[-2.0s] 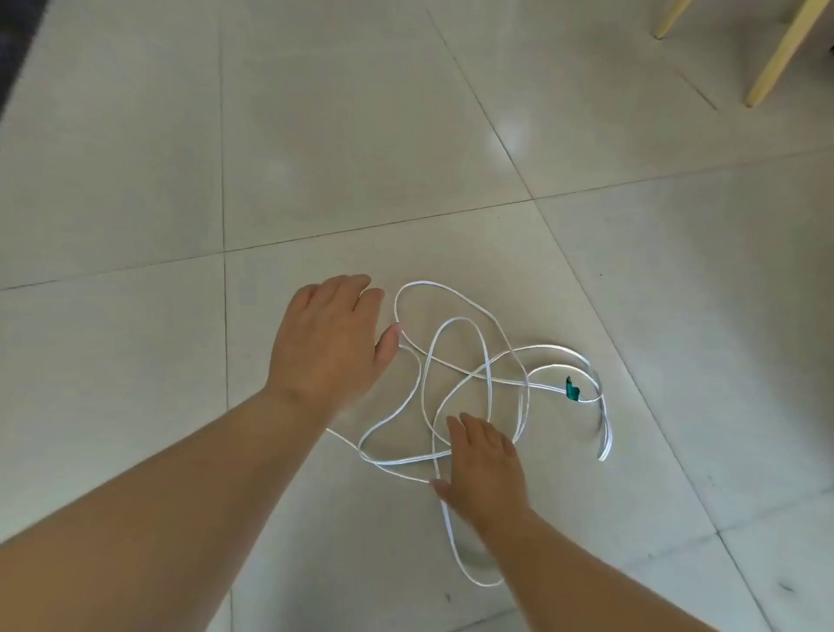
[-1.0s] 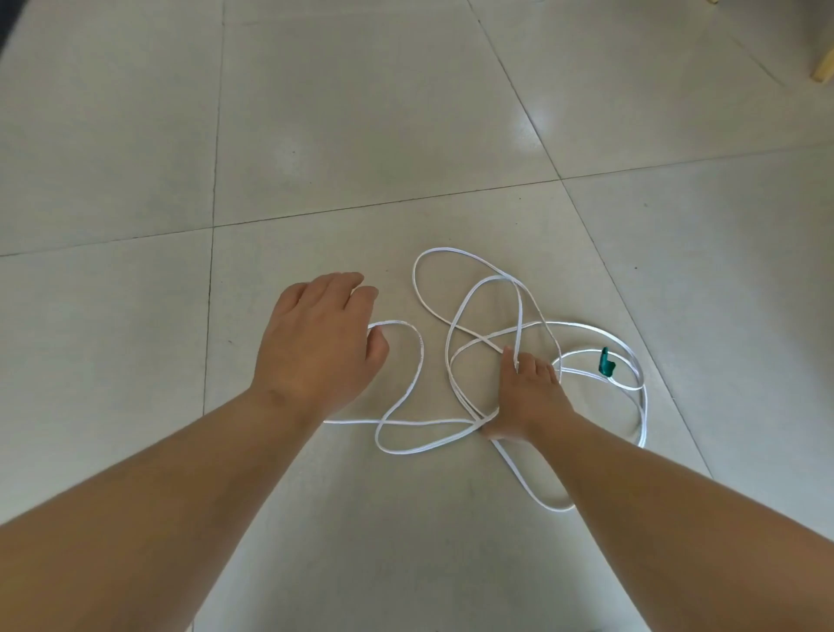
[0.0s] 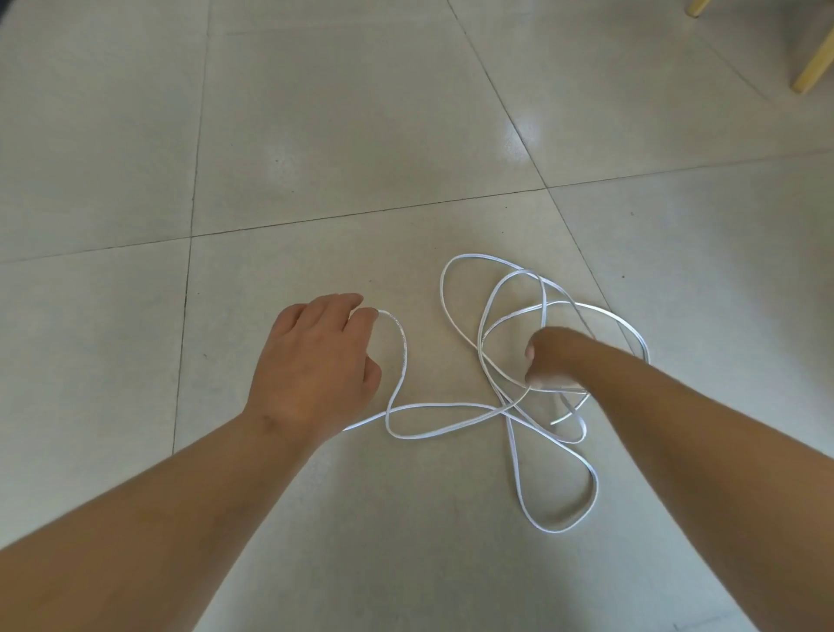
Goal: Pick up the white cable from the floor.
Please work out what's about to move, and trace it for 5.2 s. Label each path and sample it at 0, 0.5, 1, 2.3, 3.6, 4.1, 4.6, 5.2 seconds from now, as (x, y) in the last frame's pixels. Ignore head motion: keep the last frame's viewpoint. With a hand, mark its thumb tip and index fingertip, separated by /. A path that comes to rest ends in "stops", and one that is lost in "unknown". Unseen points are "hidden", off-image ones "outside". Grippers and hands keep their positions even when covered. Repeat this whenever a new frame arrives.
white cable with green connector: (524, 371) (519, 369) (510, 381) (437, 545) (408, 544) (400, 533) (419, 507) (424, 446)
left hand: (347, 363)/(354, 329) (383, 344)/(373, 320) (380, 353)/(368, 330) (365, 440)/(364, 388) (332, 470)/(324, 407) (330, 461)/(325, 401) (331, 443)/(332, 390) (331, 359)/(335, 302)
right hand: (535, 372)/(537, 360) (544, 329)/(572, 284) (518, 342)/(529, 310) (412, 605)/(434, 453) (342, 592)/(425, 462) (389, 537)/(406, 455) (445, 498)/(435, 481) (447, 420)/(442, 406)

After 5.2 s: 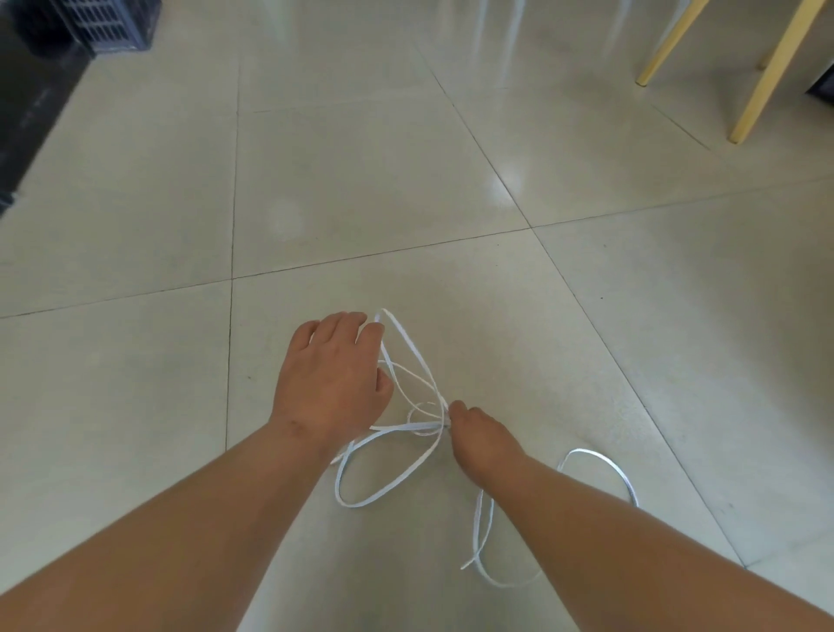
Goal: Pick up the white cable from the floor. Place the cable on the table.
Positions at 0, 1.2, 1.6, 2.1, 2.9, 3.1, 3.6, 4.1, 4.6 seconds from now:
white cable with green connector: (446, 437) (416, 407) (403, 411) (400, 416) hidden hidden hidden hidden outside
left hand: (374, 362)/(374, 320) (356, 359)/(352, 324) (345, 372)/(344, 341) (334, 336)/(335, 299) unknown
right hand: (462, 419)/(456, 410) (390, 409)/(446, 398) (373, 416)/(431, 401) (419, 394)/(417, 393) unknown

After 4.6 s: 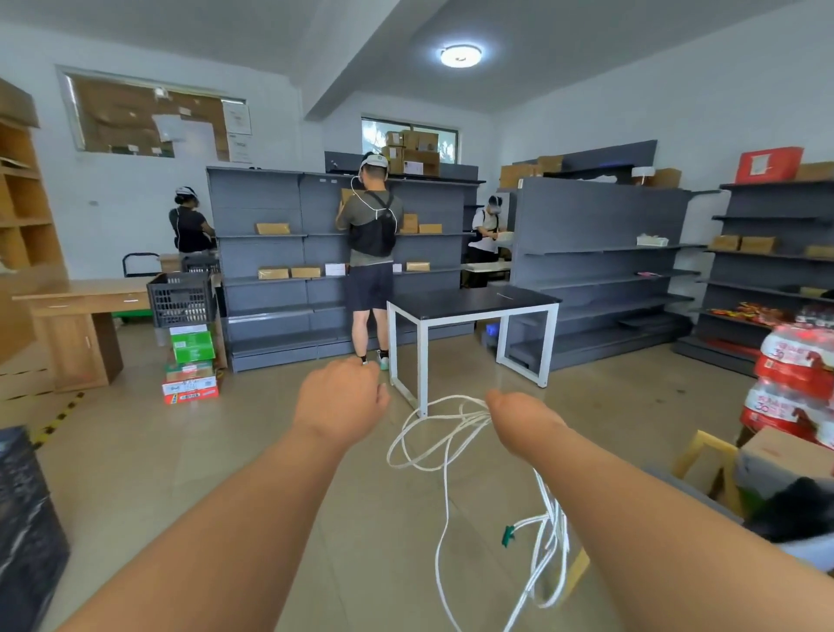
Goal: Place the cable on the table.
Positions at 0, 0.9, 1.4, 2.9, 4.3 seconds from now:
white cable with green connector: (485, 476) (446, 345) (467, 326) (487, 271) (454, 272)
left hand: (382, 372)/(368, 379) (403, 294)/(398, 296) (432, 287)/(427, 289) (464, 256)/(461, 258) (440, 257)/(436, 258)
right hand: (516, 420)/(497, 404) (466, 324)/(457, 323) (480, 305)/(476, 305) (495, 259)/(492, 258) (452, 263)/(452, 263)

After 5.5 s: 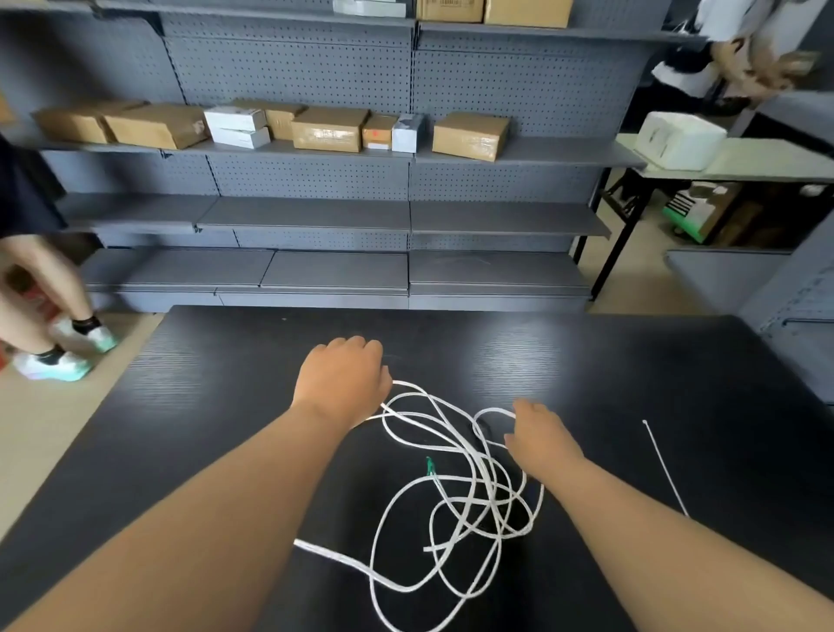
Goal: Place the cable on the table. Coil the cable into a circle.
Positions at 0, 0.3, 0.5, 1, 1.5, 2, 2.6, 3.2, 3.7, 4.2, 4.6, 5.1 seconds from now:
white cable with green connector: (456, 489) (460, 489) (454, 488) (449, 489) (401, 454) (326, 413) (229, 352) (201, 350) (292, 347) (306, 229) (318, 198) (327, 222)
left hand: (383, 356)/(371, 355) (379, 365)/(367, 365) (365, 370)/(354, 369) (346, 376)/(336, 376) (333, 300)/(328, 304) (363, 284)/(370, 268) (236, 86)/(270, 97) outside (326, 281)/(318, 273) (297, 143)/(303, 162) (264, 73)/(295, 60) (237, 79)/(285, 91)
right hand: (515, 428)/(516, 414) (481, 443)/(480, 451) (463, 440)/(450, 431) (470, 435)/(459, 432) (385, 296)/(386, 300) (327, 38)/(331, 51) (448, 146)/(445, 114) (304, 17)/(324, 32) outside outside (504, 46)/(492, 48) (519, 72)/(507, 76)

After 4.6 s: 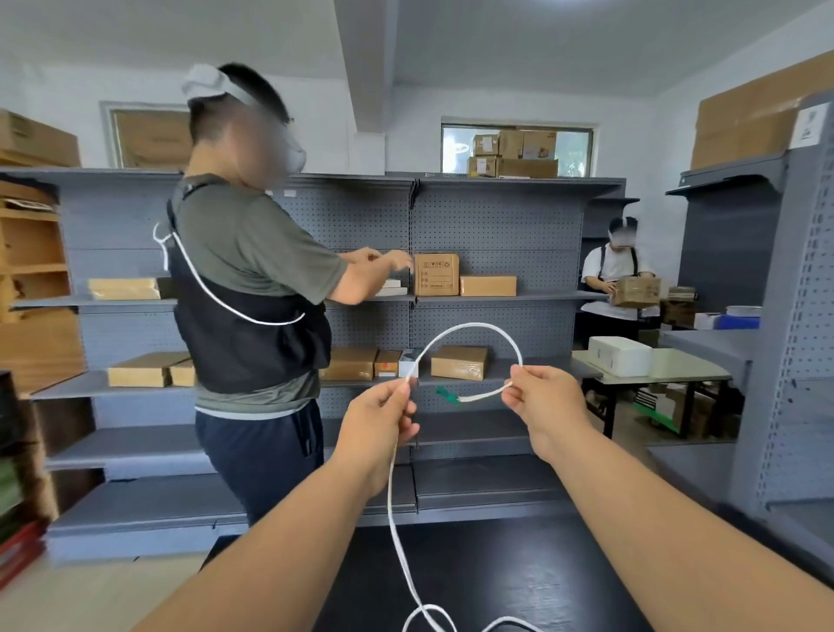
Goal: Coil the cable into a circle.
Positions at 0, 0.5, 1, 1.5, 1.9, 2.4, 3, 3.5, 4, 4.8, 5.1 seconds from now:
white cable with green connector: (430, 443) (435, 456) (443, 455) (429, 456) (418, 462) (423, 479) (451, 475) (451, 463) (448, 460) (452, 446) (453, 421)
left hand: (407, 387)/(420, 380) (396, 391)/(417, 395) (412, 397)/(424, 393) (397, 384)/(408, 376) (416, 383)/(420, 388) (436, 398)/(438, 407) (434, 417)/(441, 415) (443, 405)/(450, 399) (445, 401)/(449, 400) (439, 419)/(435, 399) (419, 383)/(422, 387)
right hand: (513, 368)/(509, 372) (522, 379)/(516, 380) (499, 397)/(495, 397) (472, 420)/(468, 421) (473, 385)/(484, 348) (437, 402)/(437, 401) (484, 388)/(481, 393) (493, 392)/(485, 381) (472, 388)/(466, 377) (486, 378)/(487, 374) (493, 382)/(492, 381)

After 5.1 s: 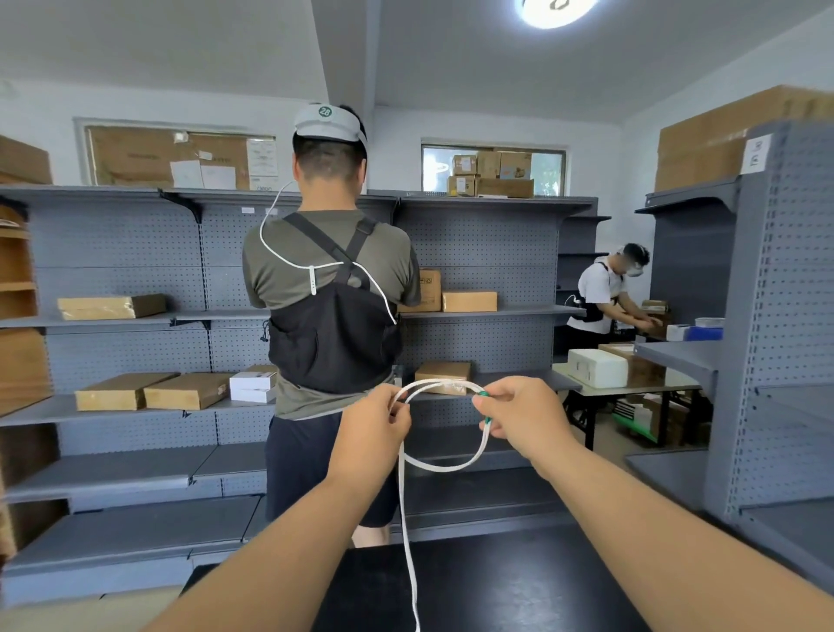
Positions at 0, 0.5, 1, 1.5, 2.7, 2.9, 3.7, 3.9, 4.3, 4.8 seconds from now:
white cable with green connector: (437, 437) (449, 433) (483, 423) (505, 397) (486, 403) (477, 403) (475, 417) (475, 415) (484, 412) (484, 399)
left hand: (403, 400)/(406, 403) (427, 376)/(439, 382) (467, 380)/(471, 375) (488, 402)/(483, 391) (475, 366)/(480, 370) (468, 364)/(475, 361) (456, 389)/(462, 394) (457, 377)/(465, 386) (469, 366)/(477, 373) (453, 351)/(466, 360)
right hand: (475, 397)/(473, 396) (486, 388)/(482, 383) (491, 363)/(493, 373) (532, 340)/(529, 352) (495, 367)/(496, 372) (485, 375)/(494, 385) (487, 383)/(494, 392) (488, 379)/(494, 391) (490, 373)/(493, 391) (493, 369)/(505, 388)

